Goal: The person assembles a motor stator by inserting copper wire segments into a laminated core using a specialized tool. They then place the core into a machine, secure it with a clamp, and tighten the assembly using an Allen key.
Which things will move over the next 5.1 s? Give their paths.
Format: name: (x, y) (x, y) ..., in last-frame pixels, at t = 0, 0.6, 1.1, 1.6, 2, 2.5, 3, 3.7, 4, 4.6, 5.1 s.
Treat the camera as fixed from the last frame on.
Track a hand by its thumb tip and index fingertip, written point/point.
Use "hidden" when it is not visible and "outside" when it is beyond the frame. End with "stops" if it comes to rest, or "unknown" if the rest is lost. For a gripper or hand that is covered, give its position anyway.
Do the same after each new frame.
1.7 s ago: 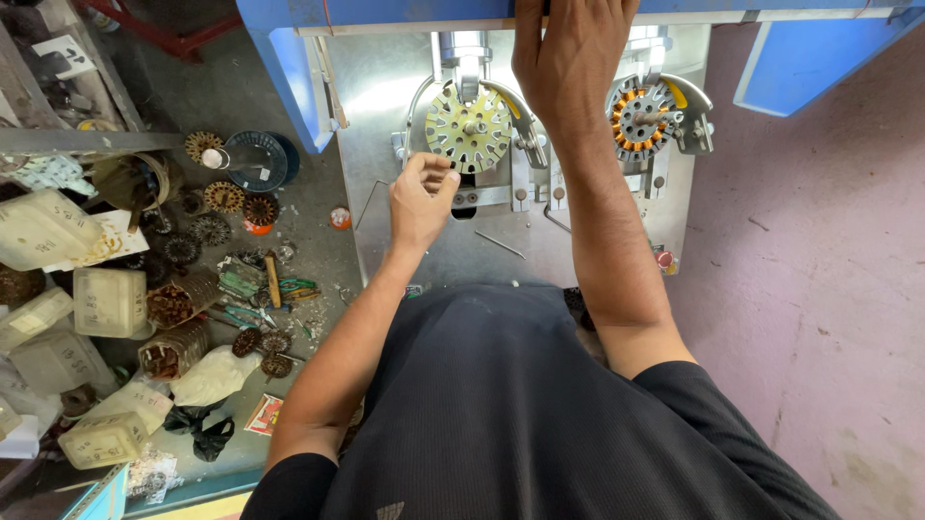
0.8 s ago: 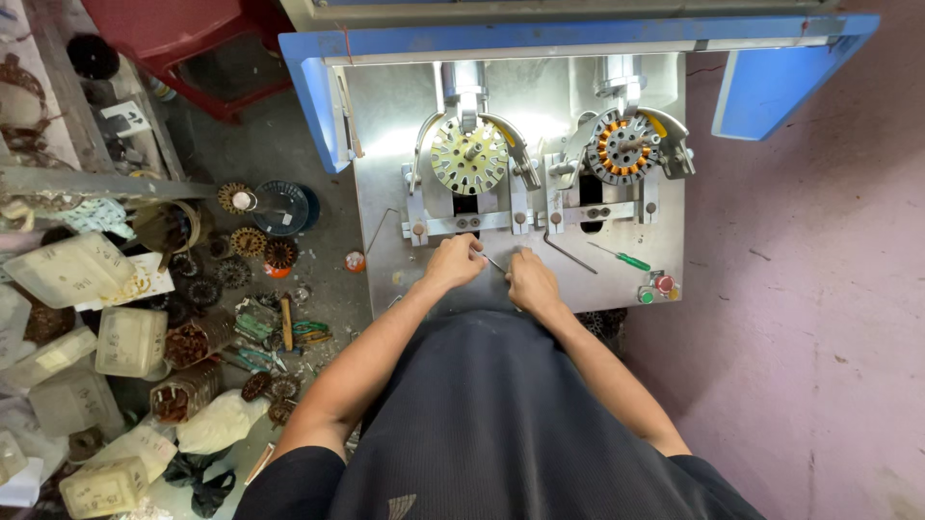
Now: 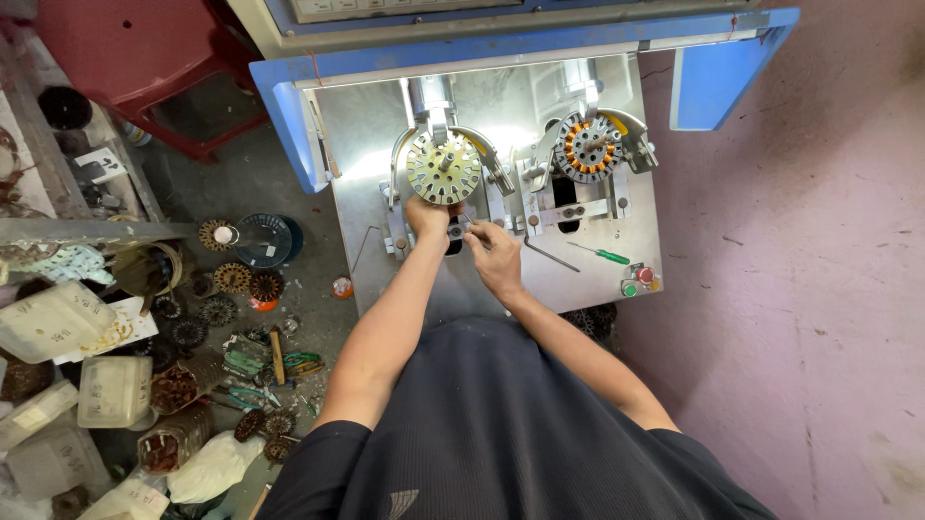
small silver Allen key: (467, 228) (463, 228) (462, 224) (459, 223) (458, 223) (459, 225) (456, 222) (451, 230) (473, 278) (511, 281) (511, 281)
left hand: (442, 187)/(448, 188) (441, 193)/(444, 191) (441, 190)/(445, 189) (442, 189)/(444, 190) (438, 192)/(442, 192) (437, 191)/(442, 190) (437, 189)/(443, 192) (446, 199)/(443, 199) (463, 263)/(455, 265) (429, 274)/(426, 274) (382, 169)/(403, 183)
right hand: (467, 233)/(471, 226) (461, 235)/(465, 230) (469, 221)/(469, 229) (463, 227)/(467, 231) (465, 223)/(463, 236) (469, 222)/(449, 245) (463, 219)/(454, 237) (449, 242)/(462, 249) (482, 291)/(496, 293) (544, 282)/(554, 278) (555, 274)/(559, 269)

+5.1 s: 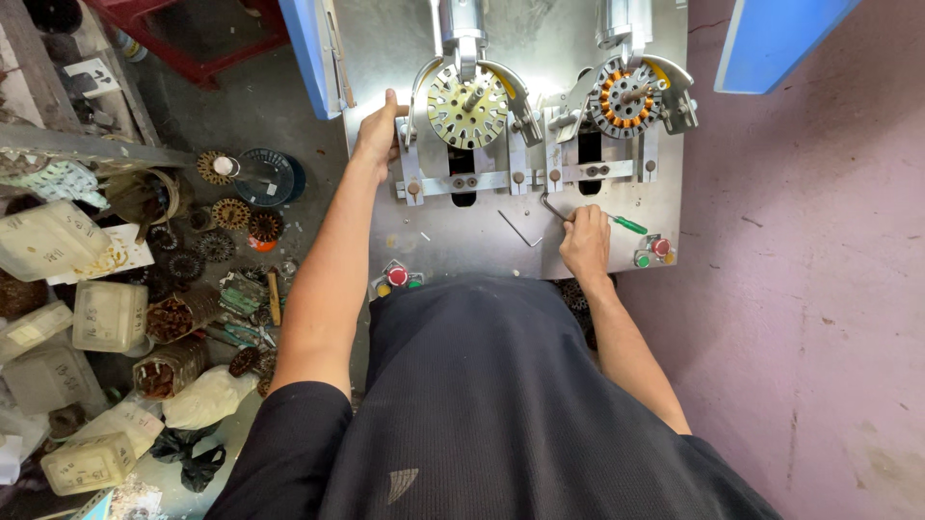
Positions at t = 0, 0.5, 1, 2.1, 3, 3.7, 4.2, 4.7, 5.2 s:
large dark Allen key: (558, 214) (547, 218) (426, 167) (525, 213) (617, 236) (564, 233) (446, 211) (433, 200) (427, 192)
left hand: (391, 94)/(413, 114) (400, 85)/(414, 106) (409, 84)/(422, 98) (412, 68)/(425, 84) (429, 69)/(440, 80) (419, 73)/(426, 88) (434, 93)/(446, 99) (411, 78)/(428, 78) (411, 79)/(426, 91)
right hand: (566, 225)/(571, 220) (534, 224)/(544, 223) (407, 153)/(424, 134) (544, 196)/(545, 198) (629, 214)/(638, 239) (578, 215)/(577, 196) (450, 175)/(439, 156) (432, 155)/(415, 144) (428, 147)/(410, 142)

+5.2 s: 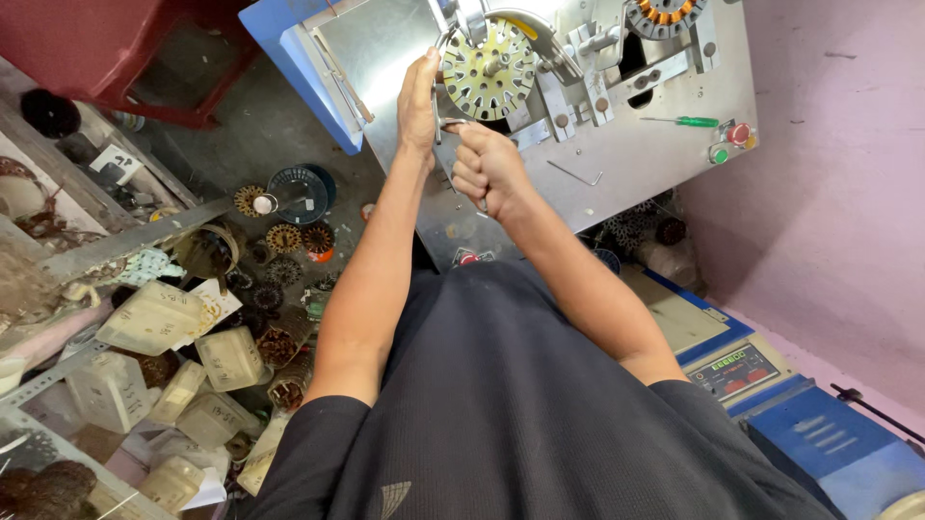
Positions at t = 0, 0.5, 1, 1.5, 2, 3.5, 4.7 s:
right hand: (465, 124)/(445, 124) (464, 140)/(452, 131) (473, 141)/(449, 131) (466, 137)/(445, 133) (465, 126)/(446, 125) (470, 135)/(454, 138) (463, 139)/(471, 114)

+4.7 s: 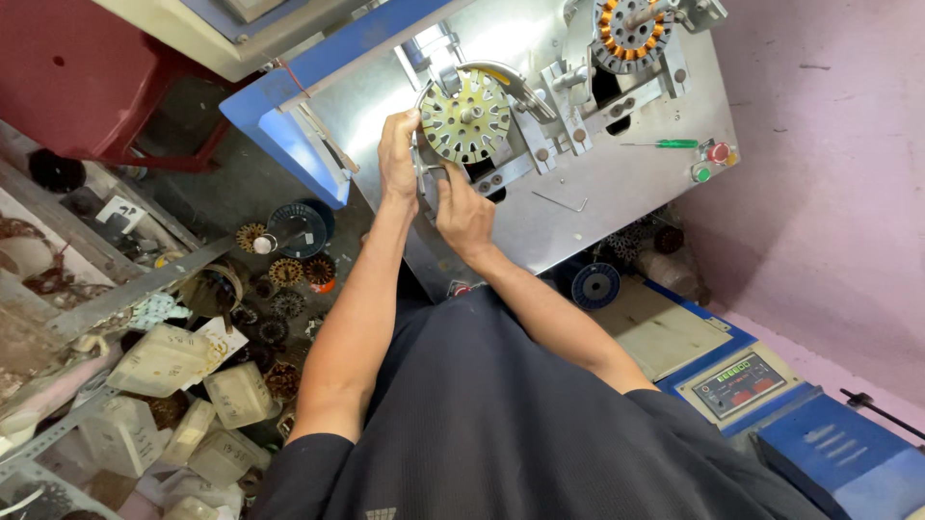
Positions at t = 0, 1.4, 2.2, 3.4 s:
large dark Allen key: (445, 191) (455, 179) (454, 177) (467, 196)
left hand: (413, 118)/(426, 120) (424, 113)/(429, 102) stops

